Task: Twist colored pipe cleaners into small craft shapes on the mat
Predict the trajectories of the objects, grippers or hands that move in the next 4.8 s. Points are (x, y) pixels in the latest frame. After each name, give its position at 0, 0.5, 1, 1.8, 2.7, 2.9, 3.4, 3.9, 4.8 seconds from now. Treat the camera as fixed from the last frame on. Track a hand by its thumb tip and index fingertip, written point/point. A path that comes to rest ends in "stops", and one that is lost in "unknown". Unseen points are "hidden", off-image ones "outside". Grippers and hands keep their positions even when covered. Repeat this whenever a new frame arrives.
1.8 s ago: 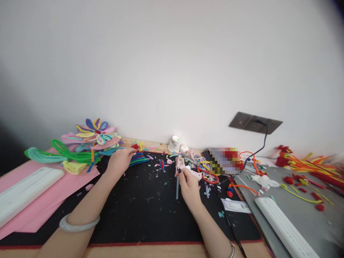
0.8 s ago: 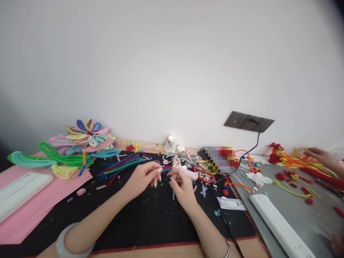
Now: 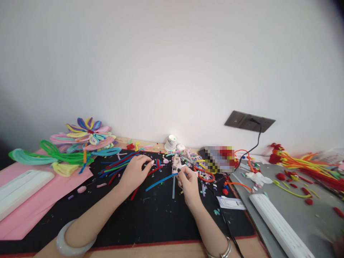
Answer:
blue pipe cleaner: (161, 181) (163, 178) (163, 177) (161, 171) (162, 171) (164, 170) (167, 172) (167, 173) (171, 168)
red pipe cleaner: (144, 179) (133, 198) (133, 198) (133, 198) (133, 198) hidden hidden hidden (152, 171)
left hand: (153, 163)/(154, 164) (167, 180)/(162, 186) (162, 167)/(159, 171) (159, 164)/(156, 168) (160, 165)/(157, 169) (160, 166)/(159, 167) (163, 174)/(164, 169) (161, 173)/(163, 174) (149, 170)/(149, 174)
right hand: (179, 171)/(180, 177) (174, 172)/(172, 178) (172, 173)/(171, 180) (173, 175)/(168, 178) (167, 181)/(168, 169) (168, 178)/(168, 169) (174, 172)/(174, 171) (173, 172)/(173, 172) (178, 168)/(179, 169)

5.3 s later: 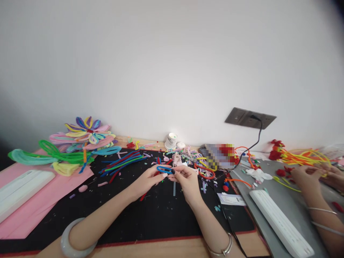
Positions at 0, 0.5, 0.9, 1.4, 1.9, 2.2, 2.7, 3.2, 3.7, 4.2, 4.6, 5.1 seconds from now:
blue pipe cleaner: (164, 169) (166, 180) (155, 166) (158, 163) (163, 169) (167, 171) (162, 165) (161, 166) (160, 166) (160, 167) hidden hidden
red pipe cleaner: (149, 188) (155, 190) (171, 170) (175, 168) (169, 170) (170, 171) (166, 169) (164, 170) (164, 168) (166, 168) (168, 183) (169, 193)
left hand: (166, 173)/(171, 169) (169, 175)/(168, 187) (158, 161)/(161, 168) (162, 164)/(164, 169) (164, 171)/(165, 178) (166, 174)/(166, 181) (162, 168)/(162, 175) unknown
right hand: (173, 170)/(173, 170) (172, 173)/(169, 173) (182, 165)/(182, 170) (177, 170)/(177, 172) (176, 172)/(170, 171) (174, 174)/(170, 174) (173, 174)/(170, 176) (174, 173)/(171, 173) (171, 174)/(168, 175) (176, 170)/(176, 168) (178, 169)/(175, 171) (169, 183)/(171, 183)

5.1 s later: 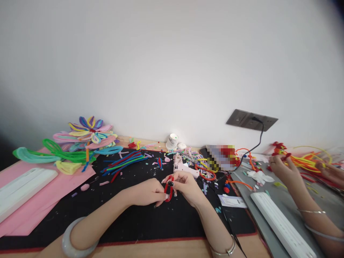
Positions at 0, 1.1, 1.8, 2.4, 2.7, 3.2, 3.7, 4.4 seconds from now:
red pipe cleaner: (170, 193) (173, 177) (173, 173) (173, 172) (173, 172) (177, 174) stops
left hand: (169, 195)/(158, 209) (169, 182)/(166, 187) (167, 172)/(166, 185) (167, 171)/(167, 182) (166, 170)/(164, 182) (168, 172)/(164, 185) (169, 172)/(165, 186) (169, 174)/(166, 187)
right hand: (170, 184)/(173, 184) (180, 169)/(182, 169) (180, 169)/(184, 172) (181, 168)/(182, 174) (176, 172)/(177, 174) (170, 176)/(168, 183) (171, 177)/(170, 182) (174, 177)/(176, 179)

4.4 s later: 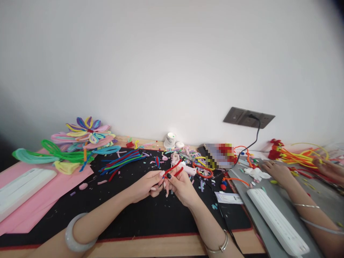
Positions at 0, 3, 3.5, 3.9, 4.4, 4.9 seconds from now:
right hand: (170, 174)/(172, 177) (223, 162)/(227, 157) unknown

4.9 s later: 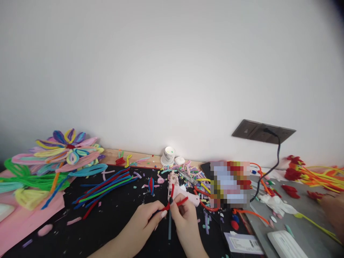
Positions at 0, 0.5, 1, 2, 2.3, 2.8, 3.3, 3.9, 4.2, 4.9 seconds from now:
red pipe cleaner: (170, 204) (169, 200) (167, 196) (171, 199) (171, 205) (164, 198) (165, 204) (166, 204) (171, 204) (169, 208)
left hand: (165, 210)/(163, 223) (163, 204)/(162, 220) (160, 201)/(156, 218) (164, 209)/(158, 225) (166, 215)/(162, 228) (160, 203)/(157, 214) (163, 210)/(162, 223) (165, 217)/(166, 223) (165, 216)/(163, 225) (167, 216)/(166, 220)
right hand: (171, 200)/(172, 211) (171, 198)/(170, 208) (174, 196)/(168, 202) (170, 206)/(172, 213) (172, 206)/(176, 217) (173, 206)/(174, 218) (171, 207)/(166, 209) unknown

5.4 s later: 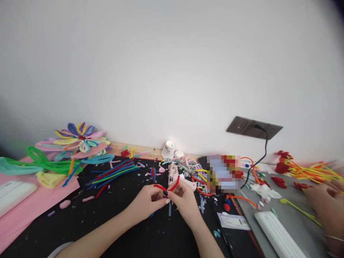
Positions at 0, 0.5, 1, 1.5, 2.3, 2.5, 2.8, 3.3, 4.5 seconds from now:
blue pipe cleaner: (153, 214) (159, 216) (170, 202) (166, 203) (166, 201) (165, 202) (165, 203) (167, 201) (168, 198)
red pipe cleaner: (168, 189) (169, 189) (166, 195) (165, 196) (166, 197) (166, 197) (165, 197) (167, 193) (168, 198)
left hand: (168, 200)/(164, 204) (170, 198)/(166, 200) (164, 186)/(167, 188) (165, 188)/(163, 190) (167, 197)/(166, 188) (168, 197)/(168, 187) (168, 194)/(166, 187) (166, 190)/(162, 189) (168, 194)/(167, 196)
right hand: (167, 192)/(169, 191) (167, 192)/(169, 191) (169, 191)/(169, 191) (172, 186)/(169, 192) (171, 186)/(171, 190) (172, 185)/(172, 189) (172, 187)/(171, 190) (174, 185)/(173, 185) (171, 187)/(173, 192)

